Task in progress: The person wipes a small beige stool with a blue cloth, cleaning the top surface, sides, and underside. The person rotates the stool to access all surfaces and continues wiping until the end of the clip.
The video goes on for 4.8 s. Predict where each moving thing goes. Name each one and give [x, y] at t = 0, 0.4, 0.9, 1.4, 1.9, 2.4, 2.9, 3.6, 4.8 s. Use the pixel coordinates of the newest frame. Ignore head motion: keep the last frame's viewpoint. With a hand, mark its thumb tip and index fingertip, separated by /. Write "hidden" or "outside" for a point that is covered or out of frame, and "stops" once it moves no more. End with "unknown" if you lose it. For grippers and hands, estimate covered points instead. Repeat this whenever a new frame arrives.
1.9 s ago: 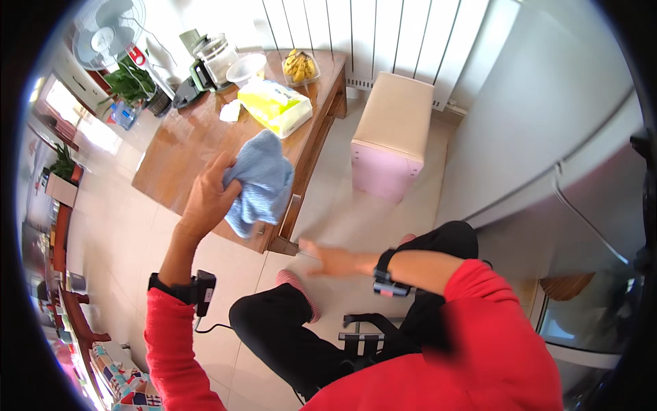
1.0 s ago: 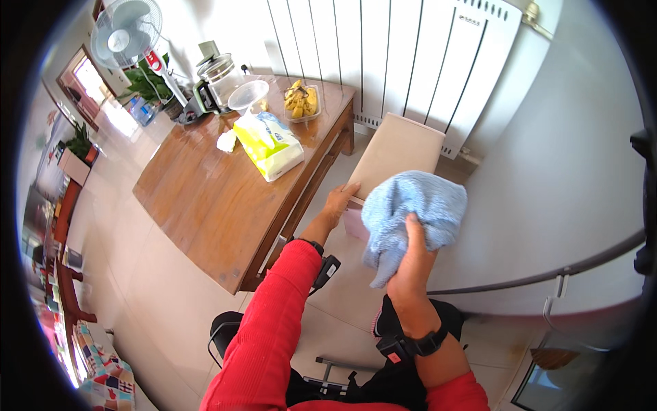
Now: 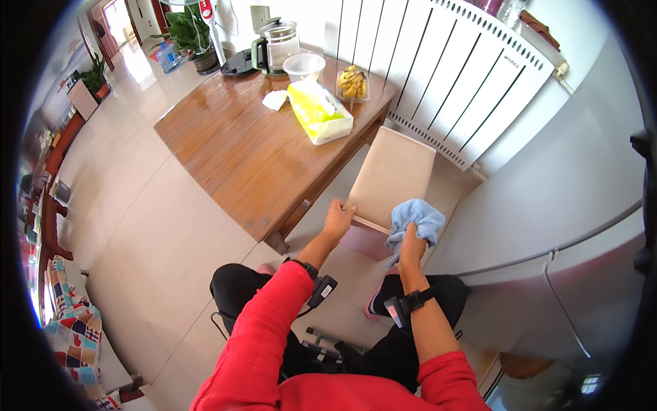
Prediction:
blue cloth: [416, 221] [388, 266] [401, 264] [372, 209] [344, 255] [358, 221] [383, 216] [410, 208] [274, 287]
small beige stool with pink sides: [390, 185] [366, 222] [359, 248] [359, 251] [365, 243] [361, 250] [358, 250] [351, 251] [304, 283]
left hand: [355, 209]/[345, 209] [324, 255]/[316, 255] [317, 264]/[311, 261] [319, 264]/[314, 266] [317, 264]/[314, 262] [315, 262]/[313, 261] [316, 264]/[315, 262] [289, 285]/[300, 283] [238, 299]/[243, 291]
right hand: [411, 223]/[413, 224] [383, 276]/[387, 270] [379, 294]/[389, 279] [359, 228]/[361, 207] [342, 278]/[336, 262] [361, 242]/[357, 228] [386, 217]/[396, 201] [408, 195]/[402, 202] [264, 305]/[263, 288]

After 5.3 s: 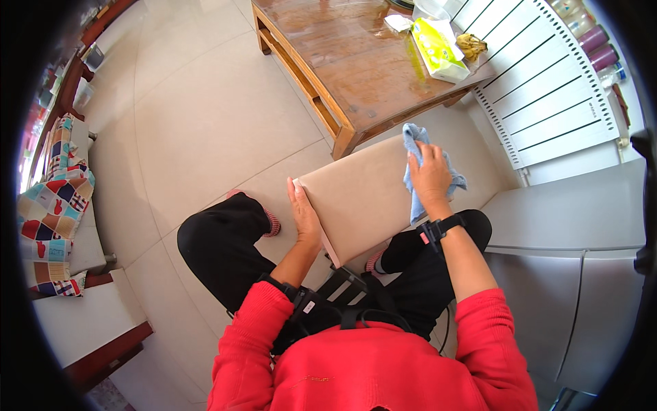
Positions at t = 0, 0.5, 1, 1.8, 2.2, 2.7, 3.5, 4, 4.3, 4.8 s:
blue cloth: [423, 166] [362, 196] [402, 173] [418, 169] [389, 189] [444, 171] [419, 165] [355, 202] [423, 148] [358, 154]
small beige stool with pink sides: [364, 199] [382, 187] [381, 186] [383, 184] [392, 182] [389, 183] [385, 183] [391, 180] [381, 184] [388, 183]
left hand: [295, 186]/[290, 178] [300, 175]/[297, 169] [310, 172]/[309, 164] [330, 185]/[303, 165] [322, 186]/[303, 163] [319, 187]/[307, 165] [319, 186]/[304, 166] [318, 188]/[307, 169] [316, 190]/[301, 171] [320, 192]/[307, 174]
right hand: [411, 158]/[417, 145] [353, 216]/[349, 196] [386, 184]/[390, 166] [392, 181]/[402, 170] [379, 207]/[387, 187] [428, 182]/[439, 177] [414, 187]/[422, 172] [358, 219]/[357, 203] [421, 145]/[429, 132] [356, 168]/[356, 151]

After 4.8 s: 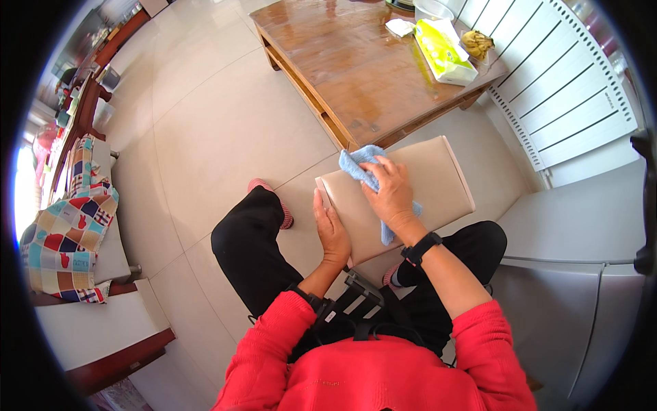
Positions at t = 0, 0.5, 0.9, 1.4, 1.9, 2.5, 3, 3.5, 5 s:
blue cloth: [365, 171] [350, 207] [317, 211] [337, 209] [352, 187] [400, 179] [408, 184] [425, 163] [383, 221]
left hand: [331, 208]/[318, 191] [331, 204]/[324, 188] [311, 210]/[300, 186] [339, 239]/[340, 214] [348, 217]/[360, 193] [401, 203]/[425, 185] [406, 209]/[428, 187] [429, 184]/[448, 166] [381, 244]/[403, 223]
right hand: [365, 184]/[363, 167] [353, 208]/[352, 194] [386, 203]/[383, 182] [440, 163]/[449, 160] [445, 164]/[448, 164] [452, 158]/[441, 162] [456, 155]/[434, 170] [461, 153]/[434, 171] [446, 169]/[453, 161]

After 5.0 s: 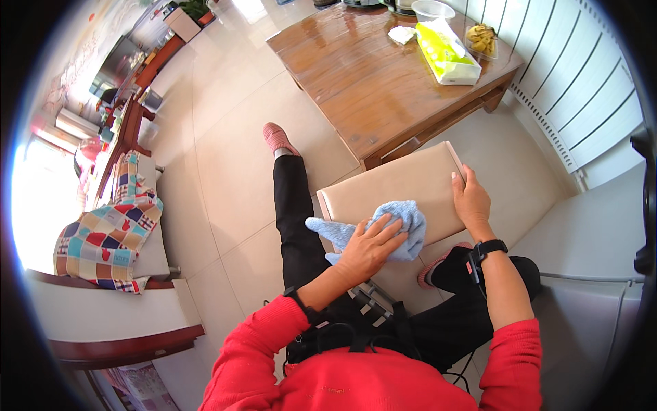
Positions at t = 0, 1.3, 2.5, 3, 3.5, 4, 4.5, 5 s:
blue cloth: [385, 231] [343, 223] [346, 204] [347, 198] [364, 238] [383, 183] [381, 219] [383, 227]
left hand: [384, 254]/[404, 233] [336, 252]/[347, 224] [336, 233]/[349, 202] [342, 222]/[355, 196] [351, 264]/[372, 238] [380, 201]/[400, 174] [373, 239]/[399, 220] [373, 251]/[401, 227]

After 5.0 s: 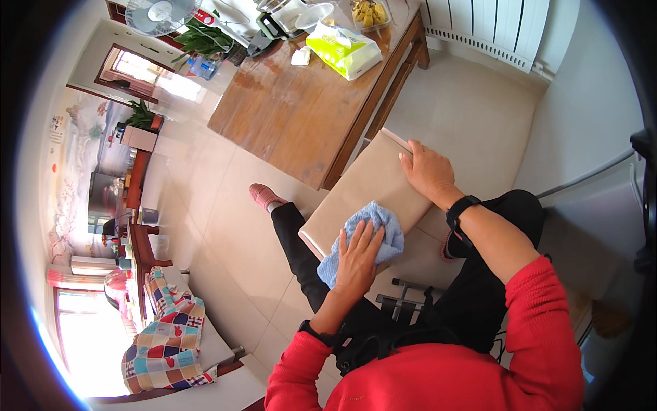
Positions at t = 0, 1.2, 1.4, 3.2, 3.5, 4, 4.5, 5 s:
blue cloth: [366, 236] [374, 217] [363, 246] [364, 255] [368, 236] [378, 165] [368, 208] [353, 243]
left hand: [370, 260]/[381, 228] [400, 227]/[412, 205] [384, 257]/[397, 234] [375, 273]/[391, 249] [384, 251]/[397, 224] [400, 163]/[405, 137] [390, 212]/[396, 188] [362, 263]/[366, 233]
right hand: [404, 155]/[413, 145] [394, 137]/[393, 123] [378, 162]/[369, 134] unknown

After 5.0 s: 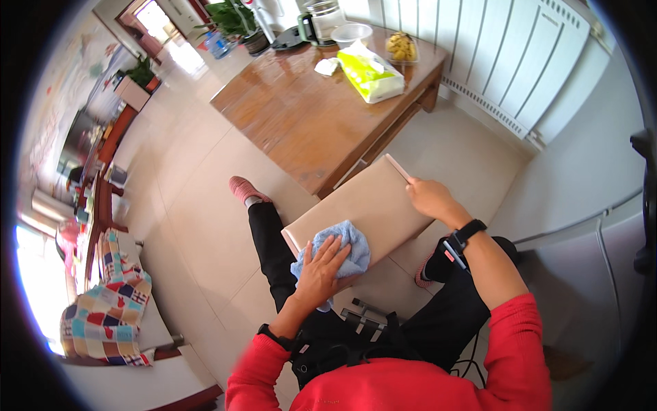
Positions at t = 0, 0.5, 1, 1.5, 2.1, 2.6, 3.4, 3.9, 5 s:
blue cloth: [334, 253] [362, 189] [347, 214] [332, 265] [327, 215] [328, 233] [361, 239] [370, 210] [343, 229]
left hand: [338, 274]/[349, 247] [374, 200]/[388, 171] [365, 222]/[379, 200] [334, 286]/[345, 261] [341, 220]/[350, 193] [339, 243]/[351, 220] [373, 249]/[388, 224] [397, 212]/[407, 194] [348, 238]/[369, 210]
right hand: [411, 186]/[412, 175] [411, 195]/[412, 192] [414, 194]/[414, 184] [417, 195]/[415, 176] [417, 194]/[417, 178] [419, 193]/[416, 177] [418, 190]/[414, 182] [417, 189]/[415, 189] [415, 190]/[413, 182]

